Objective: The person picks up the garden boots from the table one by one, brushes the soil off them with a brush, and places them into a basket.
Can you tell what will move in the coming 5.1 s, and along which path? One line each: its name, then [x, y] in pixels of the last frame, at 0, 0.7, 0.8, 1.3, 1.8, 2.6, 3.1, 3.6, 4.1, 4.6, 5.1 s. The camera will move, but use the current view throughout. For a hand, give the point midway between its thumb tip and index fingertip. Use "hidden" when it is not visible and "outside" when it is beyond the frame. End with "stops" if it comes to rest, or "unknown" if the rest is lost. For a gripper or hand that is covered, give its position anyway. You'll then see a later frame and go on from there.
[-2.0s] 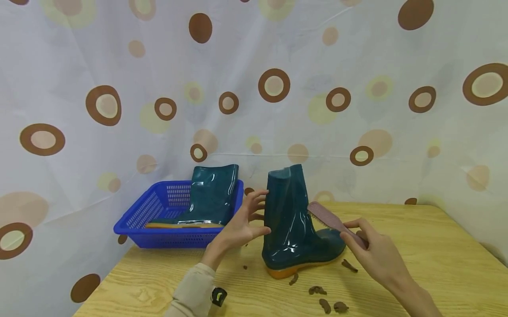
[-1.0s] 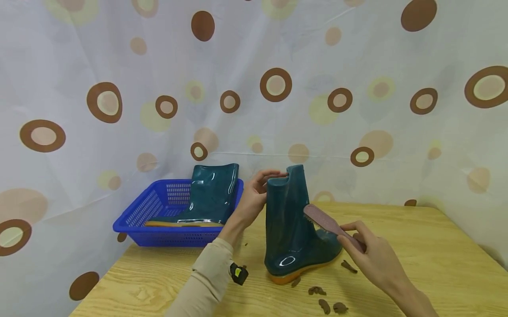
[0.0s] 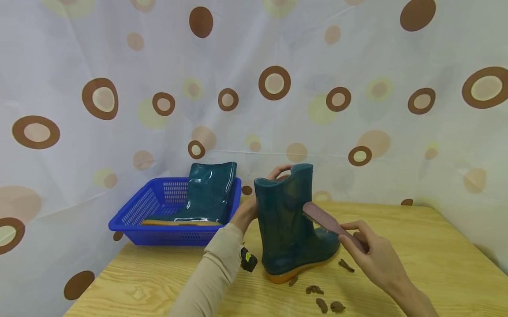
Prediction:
dark green rubber boot: [292, 230] [290, 229] [292, 229] [303, 220] [300, 215] [297, 213] [302, 216] [301, 217] stops
pink cleaning brush: [333, 225] [334, 226] [335, 226] [352, 225] [356, 215] [353, 210] [349, 211] [349, 208] [345, 203] [333, 207] [331, 212]
brown clump of soil: hidden hidden hidden [289, 182] [285, 183] [286, 184] [299, 191] [301, 191] [303, 191] [301, 194] [296, 192]
left hand: [296, 172] [298, 174] [298, 173] [290, 164] [284, 167] [284, 170] [296, 174] [287, 176] [289, 178] [287, 179] [284, 178]
right hand: [341, 230] [343, 230] [343, 230] [352, 224] [360, 218] [360, 218] [355, 218] [355, 215] [351, 211] [341, 214] [342, 219]

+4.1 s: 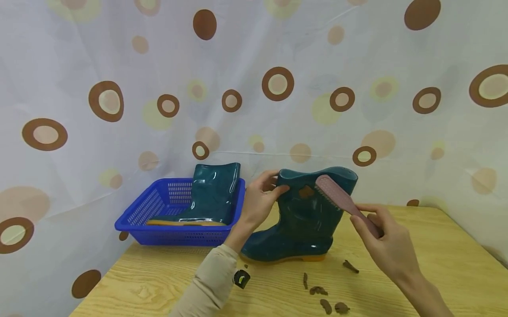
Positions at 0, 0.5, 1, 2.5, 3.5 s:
pink cleaning brush: [348, 204] [337, 208] [334, 214] [343, 210] [351, 233]
brown clump of soil: [306, 192] [304, 195] [299, 192] [303, 265] [277, 307]
right hand: [355, 212] [345, 215] [345, 220] [351, 218] [358, 237]

